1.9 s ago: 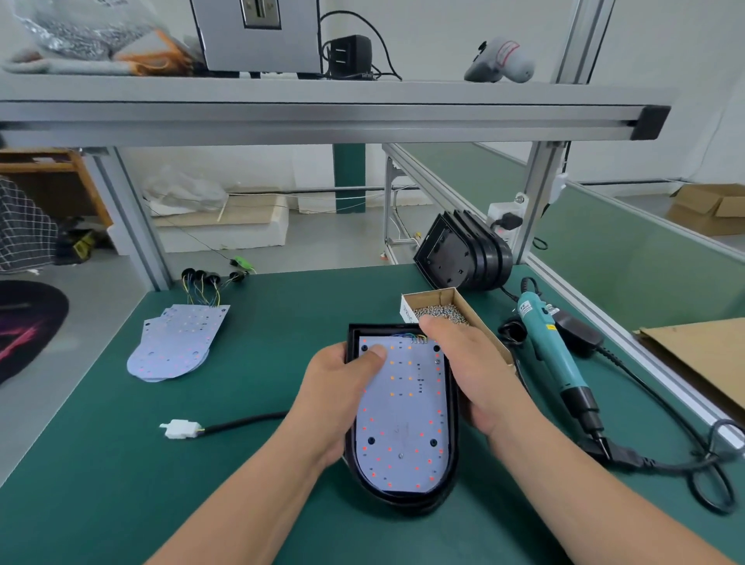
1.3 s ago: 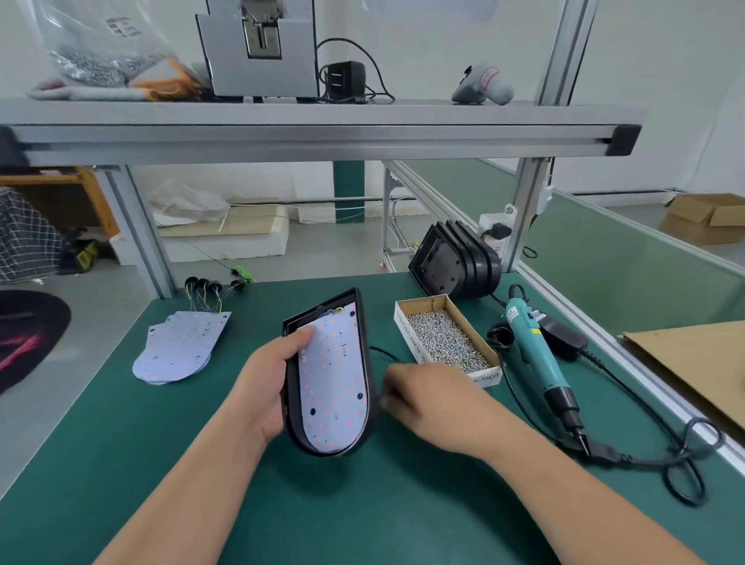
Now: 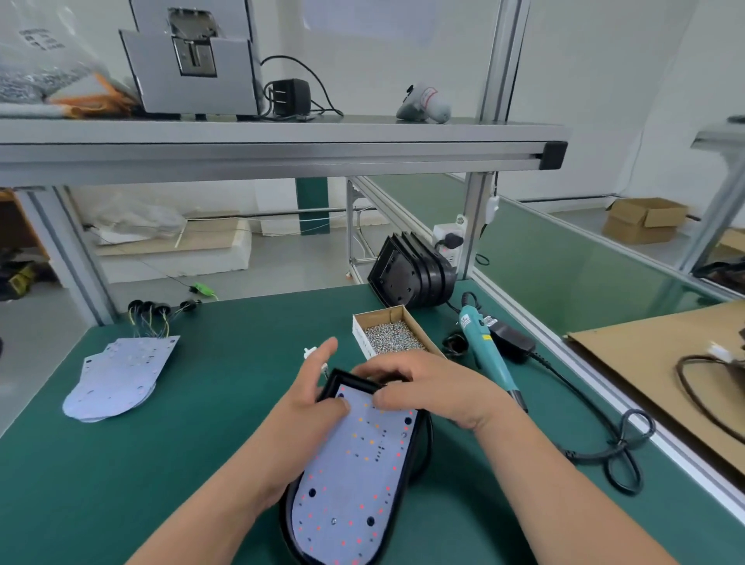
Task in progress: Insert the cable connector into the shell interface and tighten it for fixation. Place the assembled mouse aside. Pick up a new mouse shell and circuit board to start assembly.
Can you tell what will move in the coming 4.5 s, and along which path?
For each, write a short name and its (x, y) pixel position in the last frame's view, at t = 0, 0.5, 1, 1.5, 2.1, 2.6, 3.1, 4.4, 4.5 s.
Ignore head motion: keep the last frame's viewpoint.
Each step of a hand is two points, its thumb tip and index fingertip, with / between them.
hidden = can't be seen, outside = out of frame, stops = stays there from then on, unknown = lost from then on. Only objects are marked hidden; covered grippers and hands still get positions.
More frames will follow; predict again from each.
assembled black shell with circuit board: (352, 468) (395, 398) (611, 251) (684, 335) (659, 339) (590, 330) stops
black plastic shell: (392, 275) (392, 275) (392, 275) (392, 275) (392, 275) (392, 275) (389, 275) (293, 389) (290, 402)
left hand: (345, 406)/(345, 338) (313, 346)/(321, 331) (324, 365)/(336, 341) (329, 370)/(344, 361) (326, 372)/(355, 381) (333, 381)/(354, 389) (334, 383)/(355, 389) (198, 358)/(211, 366) (171, 357)/(183, 354)
right hand: (378, 397)/(352, 376) (419, 362)/(391, 342) (632, 270)/(631, 248) (719, 348)/(719, 337) (677, 340)/(692, 337) (445, 300)/(439, 293) (427, 297)/(417, 302) (293, 443)/(303, 439) (286, 469)/(305, 464)

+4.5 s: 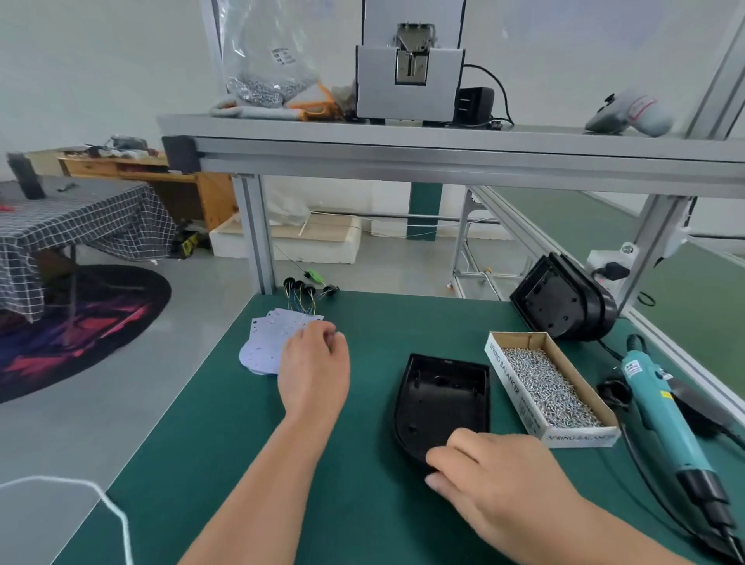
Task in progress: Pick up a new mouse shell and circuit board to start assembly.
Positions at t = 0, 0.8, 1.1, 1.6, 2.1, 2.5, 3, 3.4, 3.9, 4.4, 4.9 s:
black plastic shell: (442, 408) (432, 448) (438, 453) (438, 453) (438, 453) (438, 453) (438, 453) (438, 453) (438, 453) (438, 453) (455, 510)
white LED circuit board with cable: (277, 338) (296, 323) (341, 331) (409, 411) (403, 360) (370, 328) (302, 309) (346, 331) (376, 341) (383, 349) (391, 350)
left hand: (328, 335)/(337, 334) (278, 342)/(278, 328) (338, 356)/(351, 323) (389, 395)/(409, 387) (390, 337)/(400, 340) (371, 311)/(372, 323) (325, 322)/(319, 319) (338, 330)/(343, 329) (365, 338)/(374, 345) (378, 348)/(387, 357) (388, 354)/(401, 365)
right hand: (435, 473)/(449, 475) (436, 459)/(431, 446) (453, 351)/(446, 332) (428, 311)/(426, 269) (463, 302)/(450, 307) (439, 336)/(409, 318) (447, 362)/(430, 376) (470, 333)/(466, 333) (503, 333)/(501, 323) (457, 372)/(459, 383) (436, 421)/(442, 407)

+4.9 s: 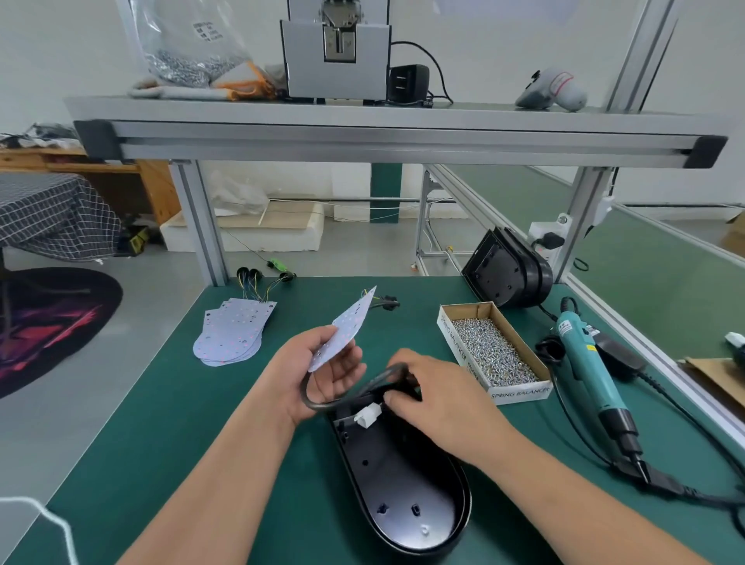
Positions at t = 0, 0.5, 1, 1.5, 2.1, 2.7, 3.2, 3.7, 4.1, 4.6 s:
black plastic shell: (402, 468) (418, 410) (433, 412) (426, 395) (436, 407) (441, 405) (439, 412) (439, 413) (429, 391) (427, 376)
white LED circuit board with cable: (343, 330) (364, 330) (368, 336) (365, 334) (377, 337) (383, 338) (399, 337) (419, 351) (417, 355) (432, 348)
left hand: (341, 334)/(353, 343) (360, 336)/(381, 336) (360, 336)/(388, 339) (358, 332)/(390, 330) (362, 325)/(388, 329) (362, 324)/(386, 325) (369, 320)/(394, 315) (403, 334)/(412, 332) (359, 353)/(379, 326) (376, 357)/(394, 343)
right hand: (386, 391)/(392, 378) (430, 350)/(436, 341) (419, 347)/(430, 336) (411, 356)/(406, 346) (417, 377)/(418, 356) (446, 372)/(419, 358) (432, 354)/(425, 359) (452, 305)/(427, 328) (433, 343)/(435, 348) (447, 333)/(438, 334)

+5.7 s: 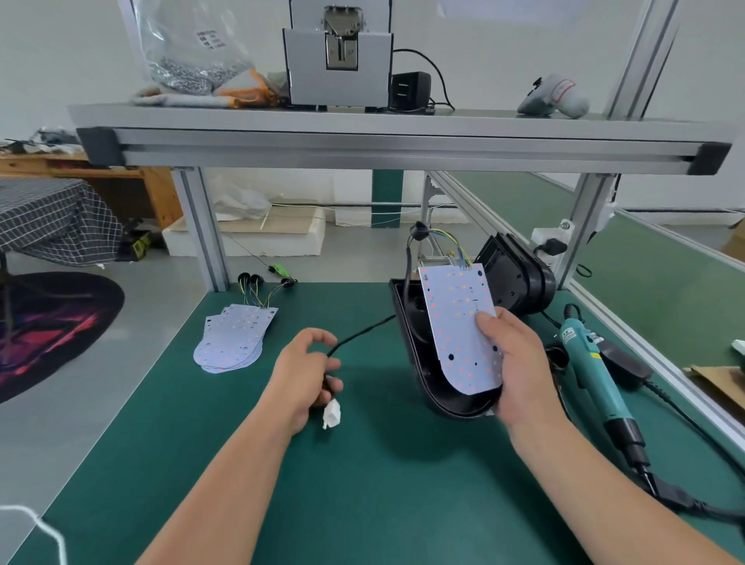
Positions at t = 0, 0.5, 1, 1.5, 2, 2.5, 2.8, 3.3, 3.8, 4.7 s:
black plastic shell: (442, 350) (448, 344) (420, 377) (453, 340) (407, 387) (410, 381) (424, 363) (385, 354) (369, 345) (373, 326)
white LED circuit board with cable: (461, 327) (463, 328) (431, 354) (473, 319) (415, 364) (422, 359) (440, 349) (420, 362) (426, 378) (433, 429)
left hand: (315, 373)/(337, 347) (371, 349)/(353, 380) (373, 361)/(381, 360) (339, 353)/(332, 368) (361, 360)/(373, 354) (391, 360)/(409, 348) (361, 370)/(379, 352) (351, 313)/(398, 330) (335, 315)/(368, 322) (343, 327)/(364, 327)
right hand: (478, 320)/(470, 314) (473, 323)/(460, 323) (442, 343)/(433, 344) (482, 318)/(474, 321) (425, 353)/(418, 357) (436, 346)/(425, 350) (456, 337)/(451, 333) (436, 357)/(430, 356) (442, 374)/(438, 370) (379, 321)/(377, 309)

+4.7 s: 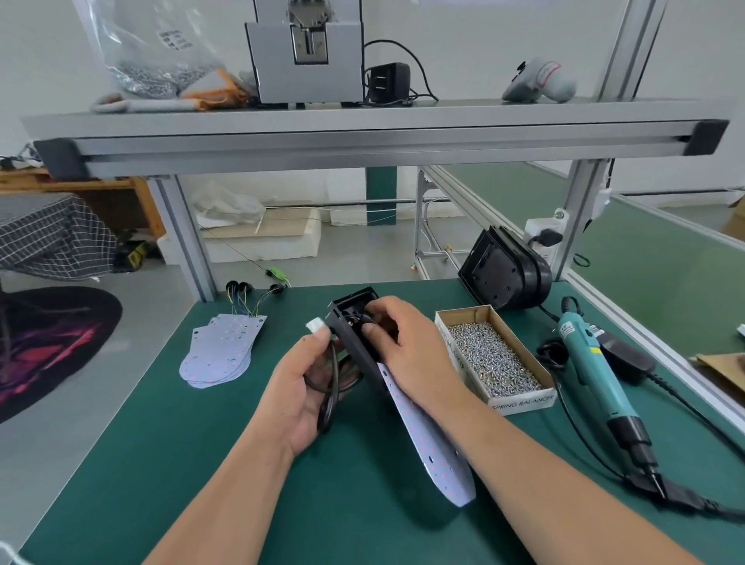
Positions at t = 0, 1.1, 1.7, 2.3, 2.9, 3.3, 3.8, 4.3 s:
black plastic shell: (361, 332) (362, 329) (360, 325) (361, 326) (367, 323) (367, 329) (357, 338) (374, 346)
white LED circuit board with cable: (428, 437) (419, 443) (418, 443) (420, 440) (424, 429) (424, 428) (424, 414) (429, 415)
left hand: (330, 335)/(351, 334) (357, 341)/(356, 318) (364, 342)/(354, 307) (365, 341)/(357, 308) (369, 340)/(355, 305) (367, 342)/(355, 307) (339, 347)/(356, 315) (349, 347)/(363, 333)
right hand: (367, 327)/(364, 314) (364, 335)/(351, 323) (364, 333)/(355, 322) (373, 333)/(364, 313) (372, 328)/(365, 318) (365, 326)/(372, 294) (370, 321)/(359, 311) (394, 319)/(387, 335)

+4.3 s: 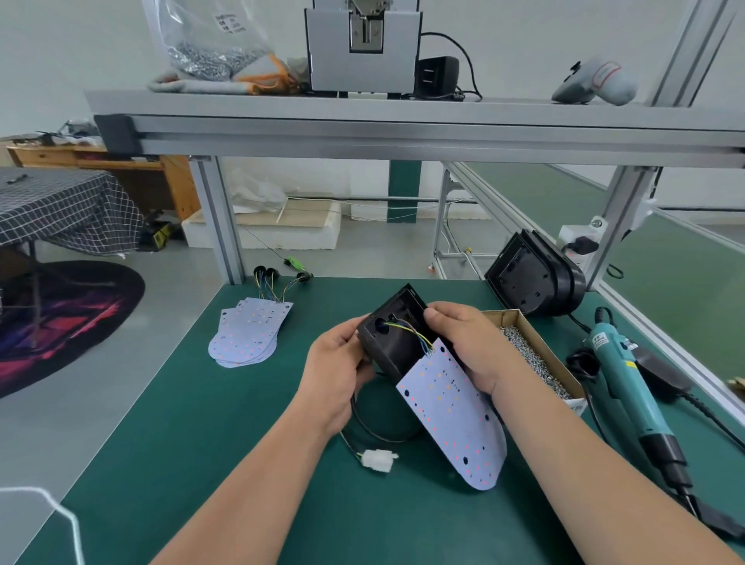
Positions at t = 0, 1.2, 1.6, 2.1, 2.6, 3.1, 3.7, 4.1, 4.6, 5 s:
black plastic shell: (402, 340) (415, 343) (420, 348) (423, 351) (436, 386) (438, 395) (438, 396) (436, 392) (427, 389) (413, 393)
white LED circuit board with cable: (453, 414) (431, 396) (420, 408) (431, 423) (435, 404) (442, 388) (436, 396) (434, 393) (427, 390) (413, 395)
left hand: (377, 340)/(392, 326) (350, 348)/(369, 332) (362, 317)/(373, 342) (377, 336)/(396, 325) (383, 342)/(407, 331) (383, 341)/(406, 328) (410, 338)/(406, 325) (414, 341)/(402, 322) (399, 332)/(409, 325) (394, 337)/(403, 334)
right hand: (423, 315)/(415, 330) (438, 321)/(428, 334) (445, 333)/(438, 349) (421, 374)/(429, 332) (441, 348)/(445, 314) (446, 338)/(447, 313) (440, 345)/(440, 320) (453, 325)/(449, 302) (435, 368)/(417, 353) unknown

